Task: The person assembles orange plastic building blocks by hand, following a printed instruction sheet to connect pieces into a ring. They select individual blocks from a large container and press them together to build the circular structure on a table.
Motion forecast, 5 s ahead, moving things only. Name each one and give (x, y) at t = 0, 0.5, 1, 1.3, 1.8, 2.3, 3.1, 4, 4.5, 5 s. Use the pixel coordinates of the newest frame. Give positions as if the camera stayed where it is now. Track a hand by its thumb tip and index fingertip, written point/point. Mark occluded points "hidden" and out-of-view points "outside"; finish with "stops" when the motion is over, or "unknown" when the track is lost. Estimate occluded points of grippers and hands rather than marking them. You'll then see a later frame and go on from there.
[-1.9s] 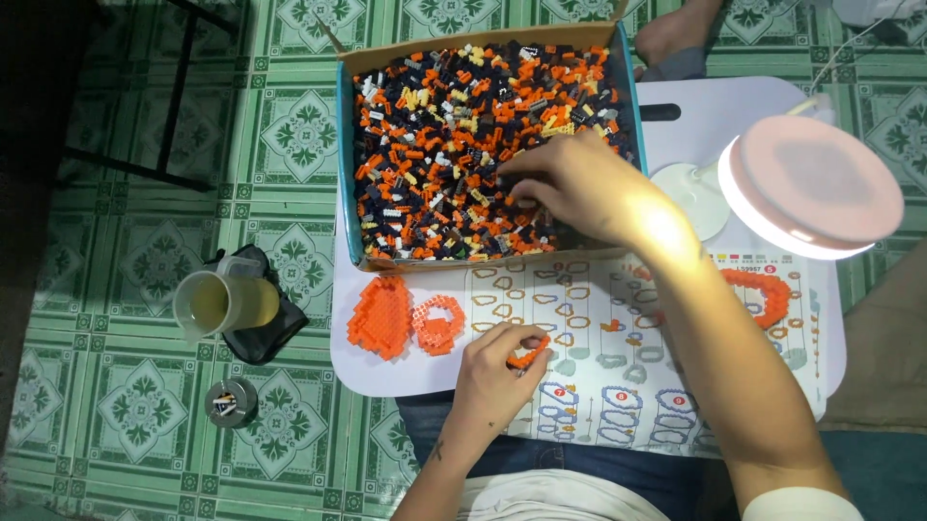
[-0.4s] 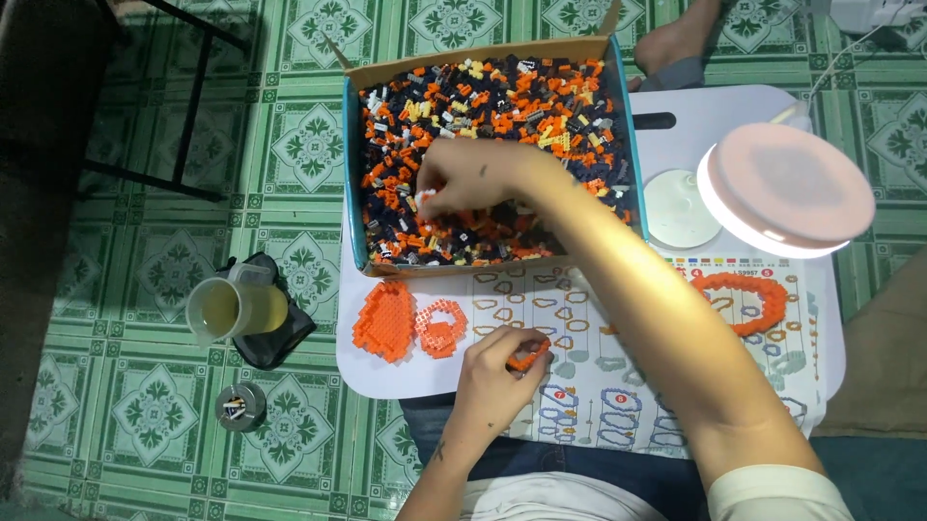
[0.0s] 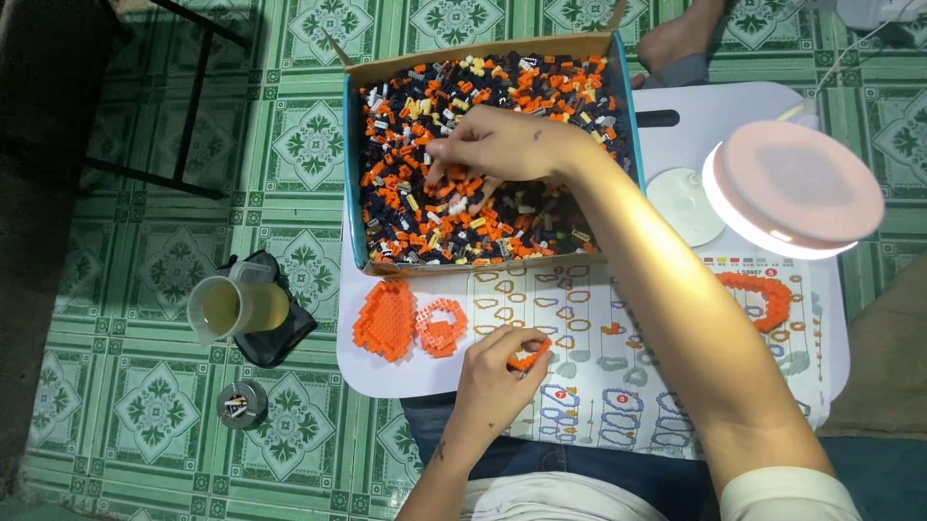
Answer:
curved orange block strip: (529, 359) (530, 359) (529, 356) (529, 357) (532, 359) (540, 366) (530, 392) stops
left hand: (544, 357)/(544, 340) (544, 358)/(544, 341) (544, 355)/(544, 336) (544, 357)/(544, 338) (546, 359)/(546, 340) (549, 371)/(550, 340) (555, 400)/(559, 385) (551, 397)/(554, 382) (550, 399)/(553, 386) (548, 402)/(550, 392)
right hand: (425, 147)/(437, 189) (446, 161)/(440, 177) (482, 197)/(436, 184) (489, 205)/(441, 189) (469, 205)/(444, 184) (514, 254)/(514, 249) (578, 371)/(570, 357) (569, 372)/(562, 363) stops

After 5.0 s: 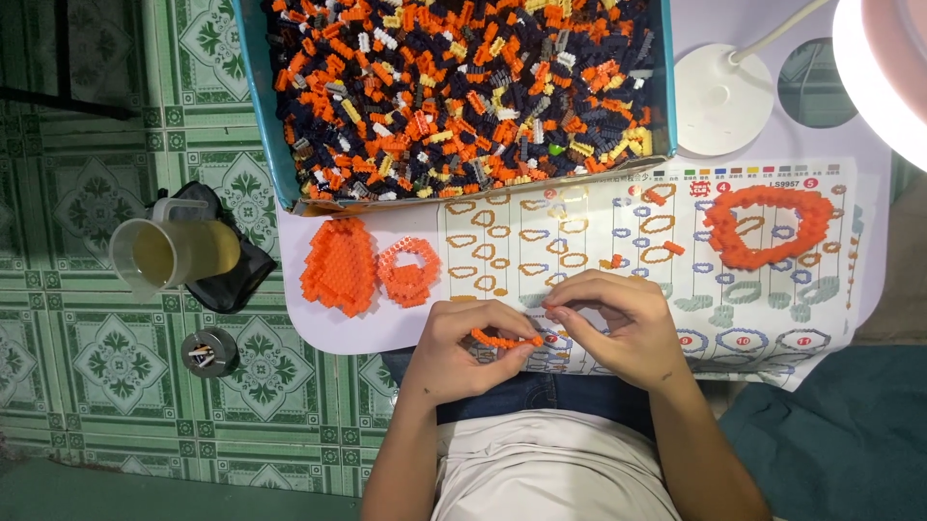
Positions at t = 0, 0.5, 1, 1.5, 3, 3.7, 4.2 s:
left hand: (529, 348)/(531, 339) (533, 349)/(534, 337) (533, 346)/(534, 334) (529, 335)/(530, 320) (531, 345)/(528, 320) stops

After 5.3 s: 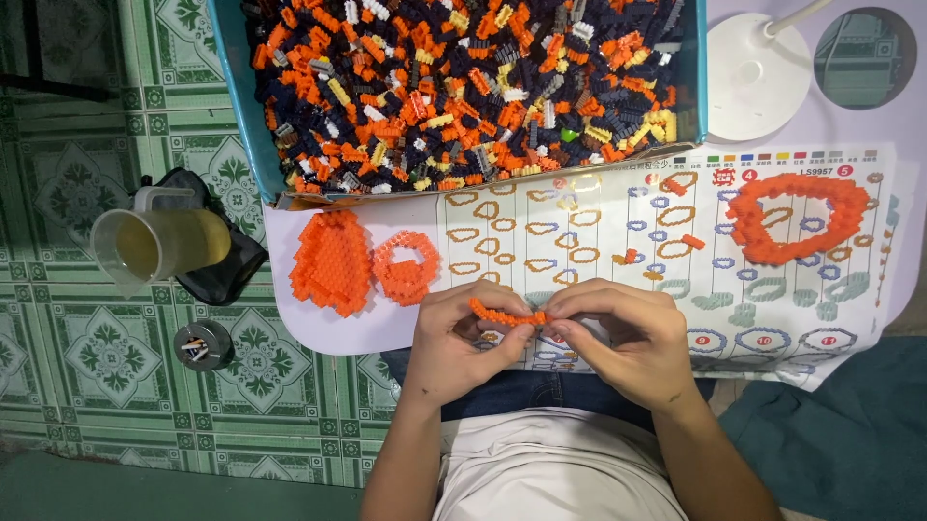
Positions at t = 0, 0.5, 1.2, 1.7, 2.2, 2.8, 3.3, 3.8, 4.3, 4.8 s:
small oblong orange block: (692, 242) (692, 242) (692, 242) (692, 242) (692, 242) (692, 242) (692, 242) (673, 234) (576, 297) (546, 297)
right hand: (557, 322)/(551, 317) (555, 317)/(548, 317) (556, 315)/(548, 311) (556, 312)/(547, 309) (551, 312)/(543, 309) (549, 316)/(544, 314) (572, 298)/(575, 289) (678, 245)/(669, 230) (596, 297)/(585, 290) (558, 312)/(551, 290)

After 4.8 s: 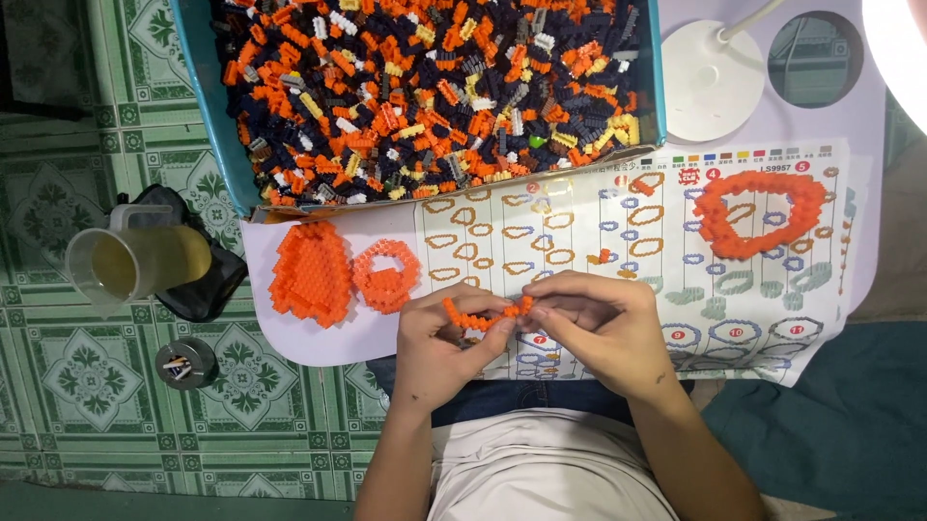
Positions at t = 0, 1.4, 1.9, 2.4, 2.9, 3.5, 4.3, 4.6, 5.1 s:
curved orange block strip: (482, 321) (484, 321) (483, 320) (487, 323) (492, 324) (495, 324) (492, 327) (499, 328) (520, 325)
small oblong orange block: (526, 302) (522, 305) (523, 301) (526, 303) (528, 304) (530, 305) (527, 319) (531, 315) (553, 293)
left hand: (507, 328)/(506, 312) (509, 328)/(509, 313) (509, 322)/(507, 309) (512, 324)/(509, 311) (514, 324)/(513, 309) (518, 322)/(516, 306) (517, 324)/(509, 318) (521, 328)/(514, 319) (491, 318)/(507, 316)
right hand: (539, 317)/(530, 295) (533, 320)/(526, 295) (532, 313)/(527, 294) (535, 317)/(527, 297) (534, 315)/(528, 295) (535, 315)/(530, 296) (529, 329)/(529, 314) (536, 325)/(533, 308) (560, 305)/(551, 283)

